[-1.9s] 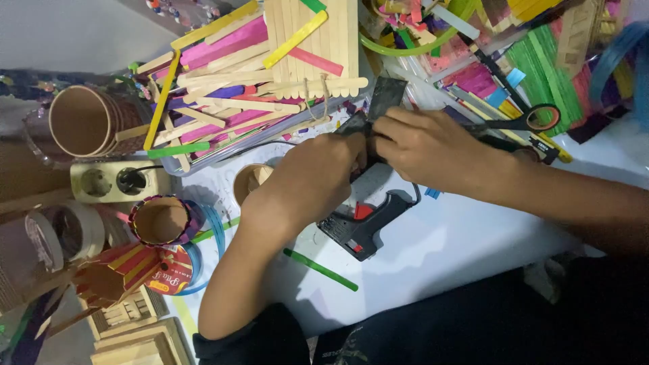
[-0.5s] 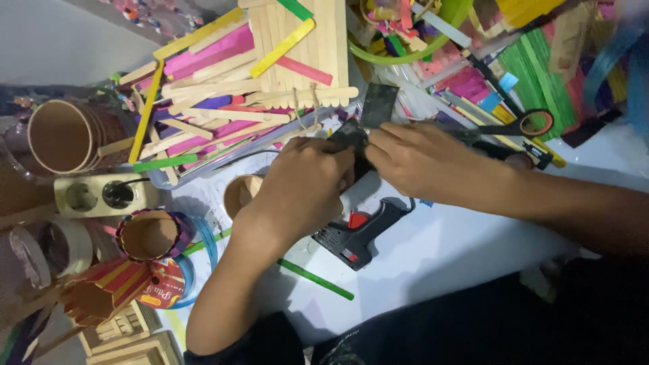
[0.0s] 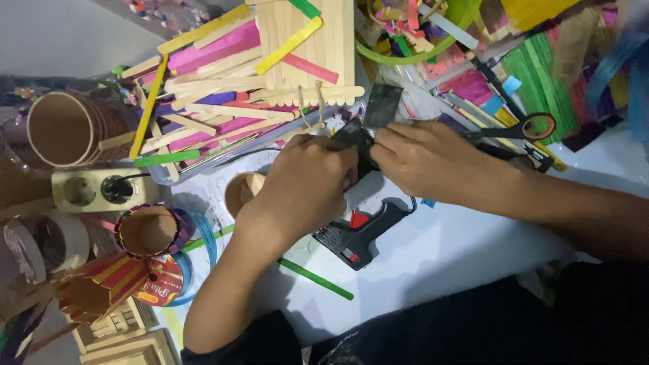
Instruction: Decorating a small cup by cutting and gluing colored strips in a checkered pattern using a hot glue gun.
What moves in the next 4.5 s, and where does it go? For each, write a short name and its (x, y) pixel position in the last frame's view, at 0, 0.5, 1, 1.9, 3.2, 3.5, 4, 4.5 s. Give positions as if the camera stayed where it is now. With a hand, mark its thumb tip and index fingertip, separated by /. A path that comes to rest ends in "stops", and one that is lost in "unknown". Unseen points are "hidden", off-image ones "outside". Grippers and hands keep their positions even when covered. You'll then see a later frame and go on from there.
small red stick piece: hidden hidden hidden hidden (392, 165) (399, 149) (415, 122) (393, 118)
green craft stick: (303, 6) (303, 6) (303, 6) (303, 6) (303, 6) (303, 6) outside (403, 118)
left hand: (332, 186)/(349, 170) (329, 188)/(350, 169) (333, 187)/(350, 171) (331, 176)/(344, 180) (378, 163)/(355, 155) (280, 52)/(274, 55) (263, 14)/outside (377, 134)/(373, 105)
right hand: (379, 152)/(385, 157) (378, 146)/(383, 151) (375, 160)/(375, 160) (389, 105)/(392, 104) (392, 176)/(391, 148) (401, 164)/(396, 140) (413, 139)/(416, 104) (386, 130)/(387, 91)

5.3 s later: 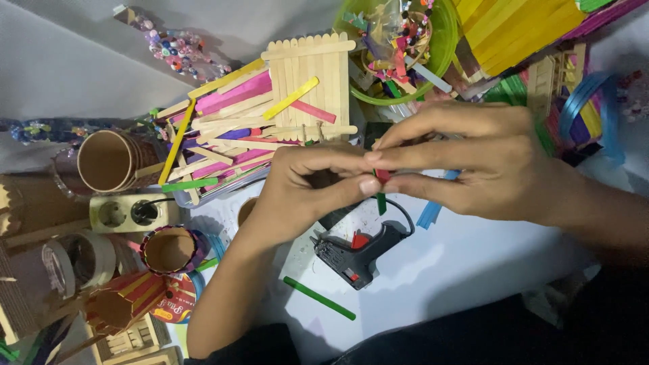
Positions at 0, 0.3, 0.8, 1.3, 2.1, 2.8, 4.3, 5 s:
small red stick piece: (382, 175) (384, 182) (372, 165) (373, 169) (380, 165) (391, 167) (388, 179) (389, 175)
green craft stick: (380, 197) (379, 209) (370, 199) (380, 207) (379, 203) hidden (376, 216) (392, 209)
left hand: (375, 187)/(383, 160) (376, 194)/(387, 170) (369, 174)/(375, 162) (374, 179)/(374, 168) (378, 176)/(380, 155) (378, 180)/(376, 163) (379, 188)/(358, 154) (382, 184)/(348, 170)
right hand: (383, 187)/(374, 159) (384, 192)/(375, 165) (375, 168)/(366, 147) (376, 172)/(369, 153) (381, 169)/(379, 152) (390, 169)/(397, 154) (387, 179)/(388, 161) (387, 175)/(393, 157)

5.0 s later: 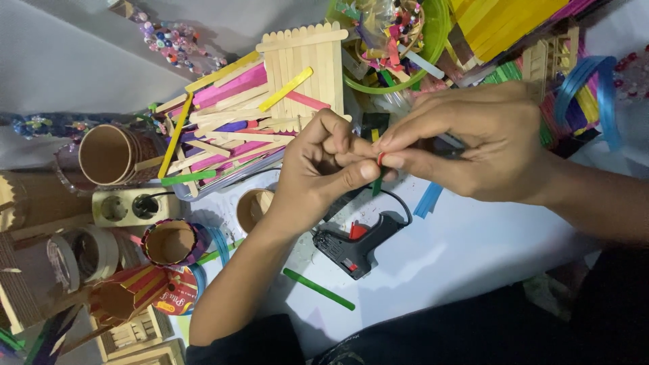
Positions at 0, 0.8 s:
small red stick piece: (380, 158) (379, 145)
left hand: (375, 168)/(341, 155) (375, 156)/(370, 148)

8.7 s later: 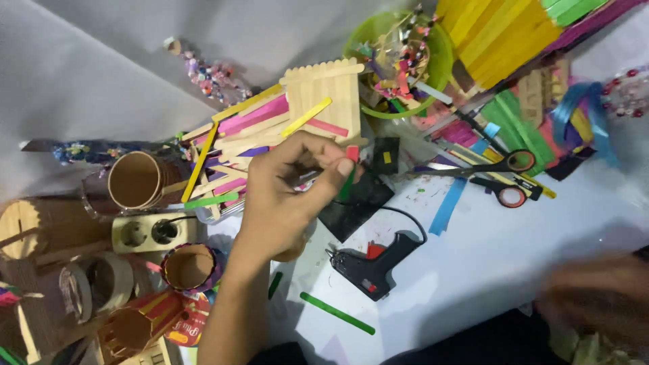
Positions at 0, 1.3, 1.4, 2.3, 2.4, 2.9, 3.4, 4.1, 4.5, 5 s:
small red stick piece: (352, 154) (386, 161) (385, 164) (388, 162) (387, 162) (392, 169) (392, 172) (394, 175) (397, 167) (391, 171)
green craft stick: (347, 182) (378, 189) (378, 192) (384, 191) (383, 190) (391, 193) (391, 196) (391, 200) hidden hidden
left hand: (351, 161)/(347, 161) (376, 176)/(372, 166) (378, 180)/(374, 170) (382, 178)/(380, 166) (382, 178)/(379, 166) (386, 182)/(380, 172) (385, 184)/(380, 175) (388, 188)/(381, 179) (392, 179)/(390, 167) (386, 185)/(383, 170)

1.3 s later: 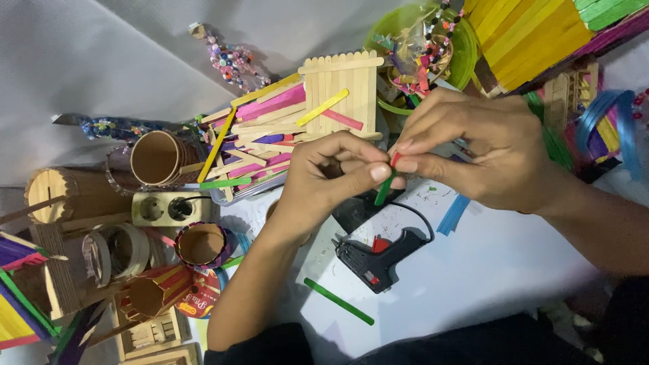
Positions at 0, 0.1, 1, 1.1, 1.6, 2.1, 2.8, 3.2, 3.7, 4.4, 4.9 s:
small red stick piece: (396, 159) (394, 163) (397, 161) (396, 160) (400, 167) (400, 170) (401, 174) (405, 166) (399, 169) (395, 160) (403, 162)
green craft stick: (385, 187) (385, 189) (391, 188) (390, 188) (397, 191) (397, 194) (397, 198) hidden hidden hidden hidden
left hand: (384, 173)/(382, 163) (386, 178)/(382, 167) (390, 175)/(389, 163) (390, 176)/(388, 163) (394, 180)/(388, 170) (393, 182)/(388, 173) (395, 186)/(389, 177) (400, 178)/(399, 166) (393, 183)/(391, 168) (386, 172)/(381, 157) (392, 175)/(393, 152)
right hand: (392, 174)/(402, 155) (391, 176)/(401, 158) (395, 169)/(403, 152) (395, 168)/(403, 153) (397, 178)/(408, 159) (399, 178)/(410, 161) (401, 179)/(410, 165) (400, 169)/(412, 153) (400, 179)/(405, 167) (395, 165)/(399, 154) (408, 170)/(425, 156)

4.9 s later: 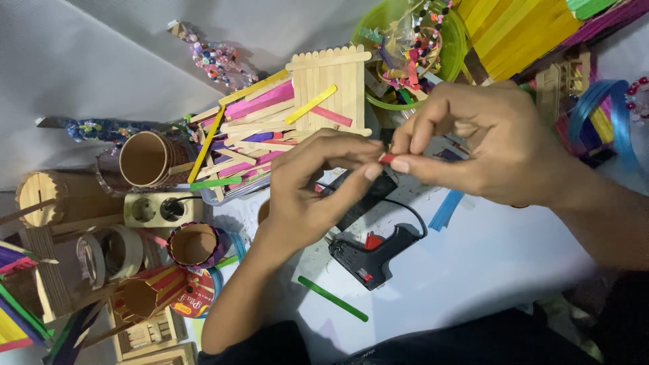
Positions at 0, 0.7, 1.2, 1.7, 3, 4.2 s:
small red stick piece: (387, 159) (385, 180) (385, 175) (385, 172) (382, 160) (347, 142)
green craft stick: hidden (423, 165) (422, 165) (422, 160) (418, 151) (379, 127)
left hand: (377, 172)/(377, 149) (381, 189)/(385, 169) (388, 194)/(376, 158) (380, 182)/(383, 164) (377, 173)/(378, 159) (341, 150)/(339, 138)
right hand: (394, 166)/(410, 153) (397, 189)/(412, 166) (397, 180)/(406, 160) (392, 175)/(416, 163) (386, 160)/(392, 150) (525, 183)/(486, 163)

